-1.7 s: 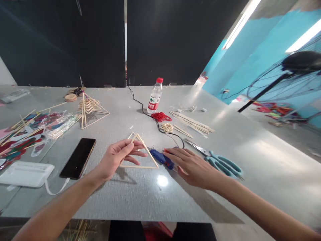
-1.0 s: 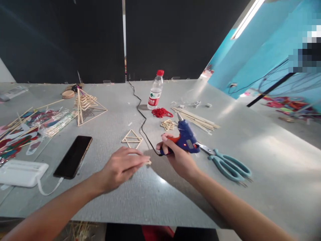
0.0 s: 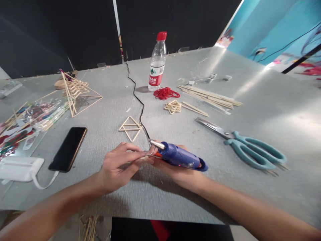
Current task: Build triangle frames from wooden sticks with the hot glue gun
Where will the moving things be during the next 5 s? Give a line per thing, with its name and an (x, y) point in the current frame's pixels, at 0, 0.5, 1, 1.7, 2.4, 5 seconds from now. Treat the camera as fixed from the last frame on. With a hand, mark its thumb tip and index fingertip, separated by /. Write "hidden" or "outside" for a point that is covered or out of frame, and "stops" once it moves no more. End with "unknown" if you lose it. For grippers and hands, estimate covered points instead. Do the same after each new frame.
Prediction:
blue hot glue gun: (181, 156) (177, 154) (177, 155) (171, 148) hidden (173, 168)
wooden stick triangle frame: (146, 157) (144, 160) (143, 161) (143, 163) (128, 145) (130, 149)
left hand: (141, 161)/(151, 157) (141, 161)/(151, 161) (141, 161)/(152, 162) (142, 154)/(150, 159) (126, 143)/(132, 138) (130, 148)/(136, 147)
right hand: (145, 162)/(150, 163) (146, 158)/(148, 160) (146, 159)/(148, 160) (143, 154)/(145, 157) unknown

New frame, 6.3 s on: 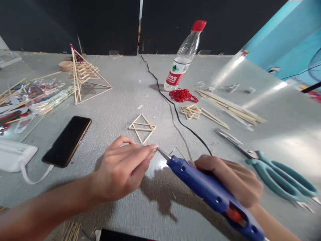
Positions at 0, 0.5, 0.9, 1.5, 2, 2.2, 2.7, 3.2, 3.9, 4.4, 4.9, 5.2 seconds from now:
blue hot glue gun: (211, 193) (211, 193) (210, 194) (213, 194) (213, 195) (213, 195) (216, 197) (217, 196) (220, 199) stops
wooden stick triangle frame: (152, 153) (153, 153) (152, 153) (152, 151) (152, 152) (152, 152) (153, 152) (152, 151) (142, 145) (137, 145) stops
right hand: (201, 164)/(196, 174) (202, 165)/(196, 175) (200, 165)/(196, 176) (201, 166)/(199, 178) (200, 167)/(199, 179) (198, 166)/(200, 178) (202, 167)/(202, 179) (202, 166)/(203, 180) (202, 168)/(207, 184) stops

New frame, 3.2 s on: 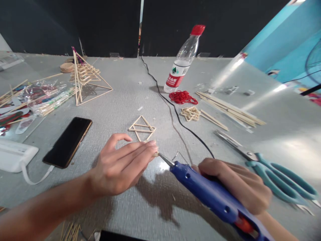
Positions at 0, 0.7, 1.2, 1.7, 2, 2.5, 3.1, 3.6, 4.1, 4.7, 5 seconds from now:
blue hot glue gun: (216, 197) (219, 201) (219, 200) (220, 200) (219, 200) (221, 201) (213, 199) (215, 201) (227, 197) (227, 201) (222, 200)
wooden stick triangle frame: (152, 152) (142, 147) (137, 146) (136, 146) (137, 146) (141, 147) (148, 151) (148, 151) (139, 146) (147, 151) (149, 152)
left hand: (146, 154)/(157, 150) (147, 160)/(154, 150) stops

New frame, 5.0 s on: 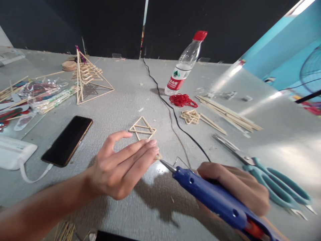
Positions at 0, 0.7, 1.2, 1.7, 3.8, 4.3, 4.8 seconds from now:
blue hot glue gun: (222, 202) (206, 175) (205, 154) (203, 166) (209, 136) (213, 163) (203, 177)
wooden stick triangle frame: (150, 153) (148, 163) (153, 162) (156, 164) (165, 166) (143, 183) (181, 185)
left hand: (147, 160)/(156, 152) (150, 141)/(156, 146) (153, 146)/(157, 146) (153, 145)/(159, 145) (154, 174)/(164, 168) (155, 180)/(161, 174) (156, 178)/(153, 181)
right hand: (199, 174)/(204, 187) (188, 166)/(188, 164) (176, 155)/(179, 149) (175, 159)/(175, 158) (188, 142)/(191, 147) (204, 176)/(207, 175) (188, 186)/(195, 186)

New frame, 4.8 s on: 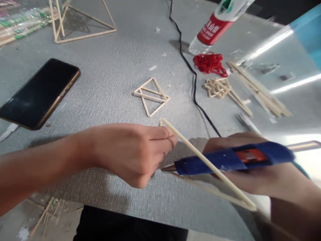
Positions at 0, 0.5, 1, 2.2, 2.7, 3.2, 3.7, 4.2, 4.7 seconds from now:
blue hot glue gun: (230, 159) (223, 159) (223, 160) (226, 161) (223, 161) (224, 158) (223, 157) (226, 156) (226, 156)
wooden stick triangle frame: (198, 167) (202, 168) (201, 164) (205, 165) (208, 165) (212, 165) (209, 163) (209, 164) (210, 167)
left hand: (162, 156)/(155, 157) (159, 160)/(150, 157) (160, 154)/(148, 157) (165, 155)/(146, 161) unknown
right hand: (202, 167)/(212, 169) (196, 168)/(208, 167) (197, 167)/(203, 164) (198, 166)/(206, 166) (200, 169)/(205, 165) (205, 164)/(209, 165) (204, 163)/(204, 163) (199, 162)/(193, 155) (199, 164)/(193, 153)

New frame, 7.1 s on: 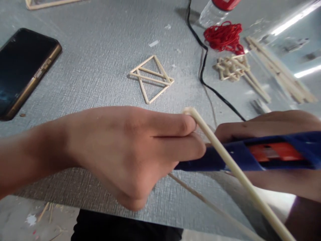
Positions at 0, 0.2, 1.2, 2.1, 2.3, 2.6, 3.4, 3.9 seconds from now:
blue hot glue gun: (247, 154) (244, 153) (245, 152) outside (310, 167) (318, 169) hidden outside
wooden stick triangle frame: (226, 179) (228, 175) (226, 178) (149, 118) (146, 116) (143, 113) hidden hidden
left hand: (174, 146)/(155, 146) (172, 132)/(150, 139) (165, 157)/(146, 159) (181, 147)/(189, 144) unknown
right hand: (223, 161)/(217, 153) (221, 162)/(214, 156) (218, 160)/(211, 152) (249, 158)/(256, 163) (250, 169)/(258, 172) (248, 171)/(256, 171) unknown

